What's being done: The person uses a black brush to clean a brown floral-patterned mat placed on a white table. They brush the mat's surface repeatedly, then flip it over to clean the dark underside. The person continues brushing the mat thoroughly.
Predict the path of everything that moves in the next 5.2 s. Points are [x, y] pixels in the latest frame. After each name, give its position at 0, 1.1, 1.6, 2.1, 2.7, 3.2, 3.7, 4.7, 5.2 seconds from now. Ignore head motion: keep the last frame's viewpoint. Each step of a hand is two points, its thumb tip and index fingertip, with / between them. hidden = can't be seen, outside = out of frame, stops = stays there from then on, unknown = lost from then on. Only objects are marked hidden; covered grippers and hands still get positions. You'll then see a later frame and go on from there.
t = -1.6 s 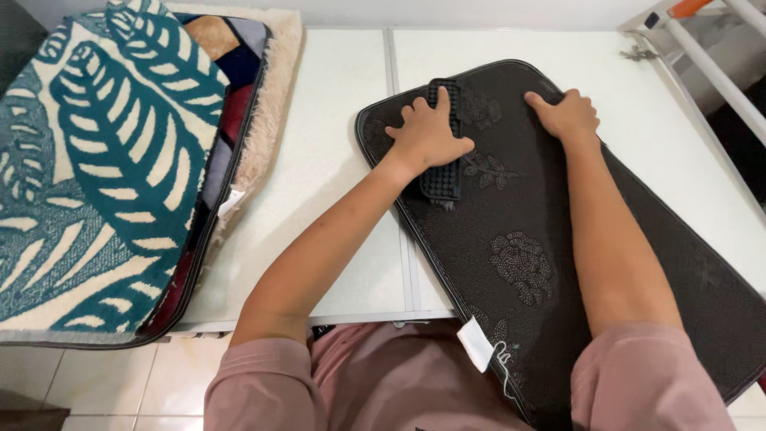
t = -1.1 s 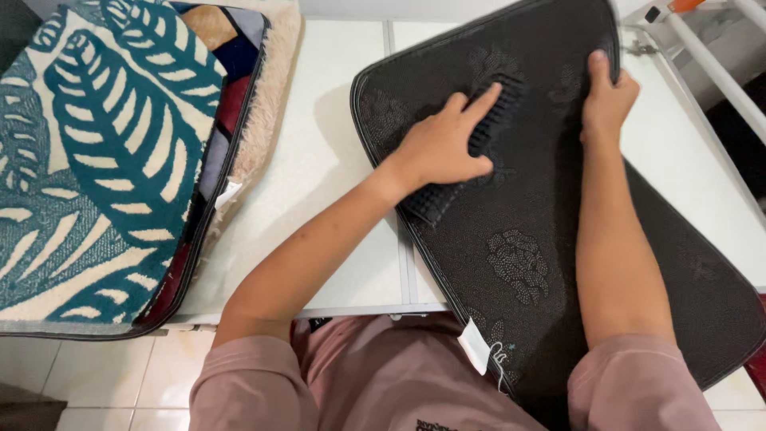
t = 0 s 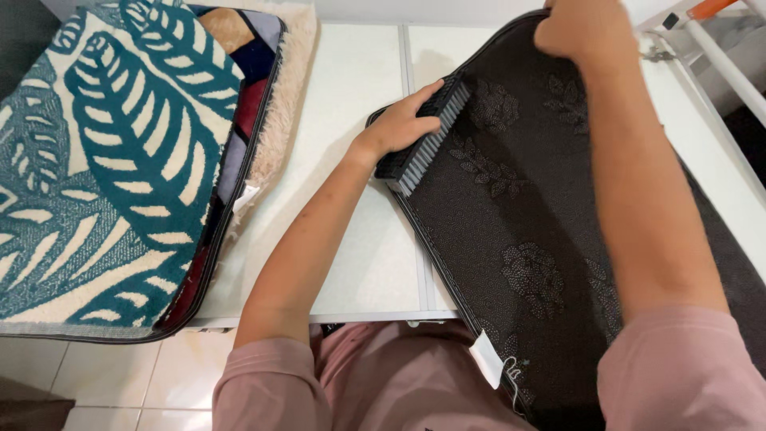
black scrub brush: [423, 134] [460, 161] [475, 163] [427, 98] [438, 135] [467, 98] [408, 91] [381, 72] [459, 140]
dark floral-embossed mat: [574, 233] [577, 252] [553, 225] [561, 232] stops
left hand: [436, 127]/[442, 81] [466, 180]/[510, 127] [472, 183]/[527, 139] [423, 126]/[461, 68] [436, 157]/[464, 100] [474, 119]/[473, 42] [419, 107]/[409, 54] [395, 85]/[381, 21] [466, 148]/[495, 109]
right hand: [540, 29]/[552, 5] [563, 94]/[585, 85] [530, 63]/[548, 64] [527, 77]/[544, 75] [524, 76]/[539, 71] [527, 77]/[538, 68] [523, 76]/[535, 66] stops

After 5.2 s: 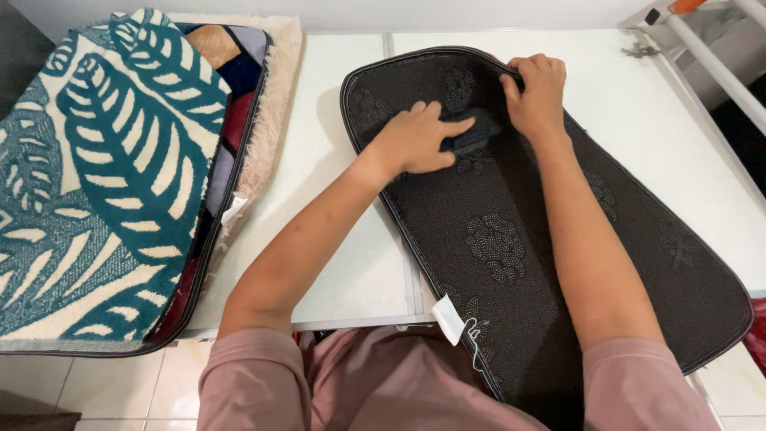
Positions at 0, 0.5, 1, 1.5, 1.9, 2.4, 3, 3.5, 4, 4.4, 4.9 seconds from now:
black scrub brush: [440, 144] [355, 54] [443, 155] [364, 70] [429, 118] [368, 89] [384, 107] [380, 82] [381, 117] [340, 47] [406, 137]
left hand: [447, 151]/[473, 112] [373, 69]/[371, 12] [451, 171]/[477, 136] [385, 82]/[378, 28] [451, 112]/[434, 38] [389, 80]/[350, 22] [403, 104]/[386, 37] [395, 98]/[396, 31] [390, 133]/[407, 90] [361, 67]/[355, 8] [408, 158]/[431, 119]
right hand: [505, 80]/[512, 67] [505, 79]/[510, 67] [505, 81]/[510, 67] [503, 82]/[508, 69] [487, 87]/[505, 83] [484, 93]/[492, 78] [469, 96]/[481, 82] [475, 95]/[486, 78] stops

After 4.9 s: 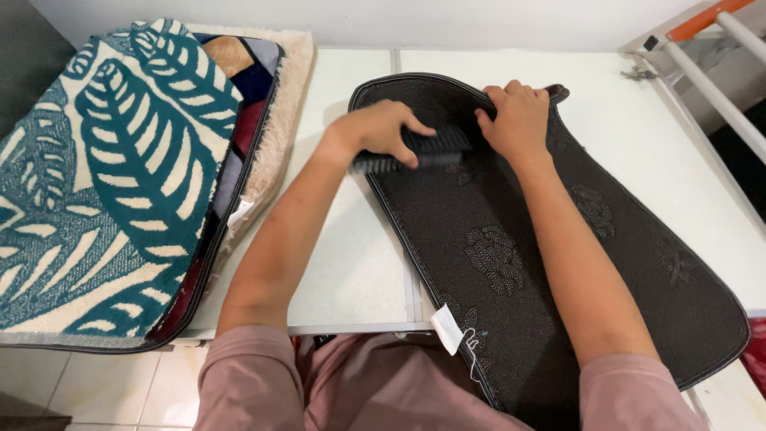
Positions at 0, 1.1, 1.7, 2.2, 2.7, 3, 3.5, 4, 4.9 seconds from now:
black scrub brush: [409, 150] [388, 125] [397, 94] [360, 105] [410, 113] [366, 99] [434, 138] [373, 88] [369, 91]
left hand: [411, 170]/[434, 133] [395, 142]/[408, 102] [421, 84]/[391, 30] [385, 95]/[354, 49] [434, 109]/[413, 53] [390, 93]/[362, 41] [452, 141]/[452, 82] [400, 97]/[381, 36] [381, 114]/[390, 66]

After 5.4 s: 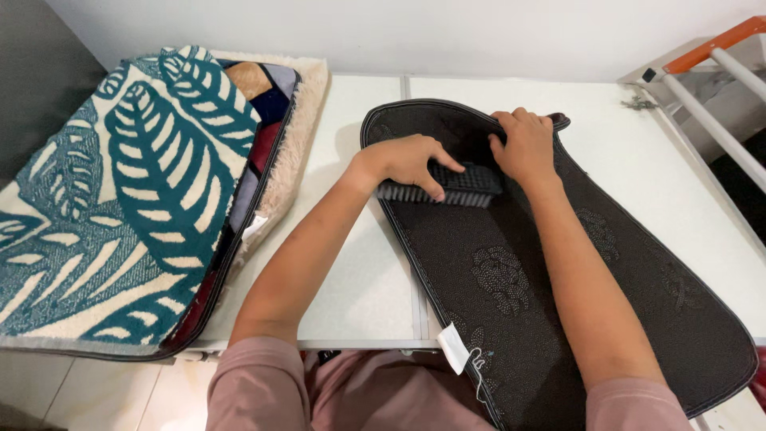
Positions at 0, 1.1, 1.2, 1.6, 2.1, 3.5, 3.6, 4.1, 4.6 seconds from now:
black scrub brush: [439, 184] [425, 176] [409, 158] [405, 129] [419, 163] [392, 102] [418, 135] [409, 144] [412, 123]
left hand: [438, 200]/[461, 167] [426, 191]/[444, 162] [415, 175]/[430, 143] [415, 152]/[430, 114] [424, 180]/[440, 149] [406, 136]/[408, 78] [419, 159]/[431, 102] [417, 164]/[423, 114] [418, 147]/[425, 89]

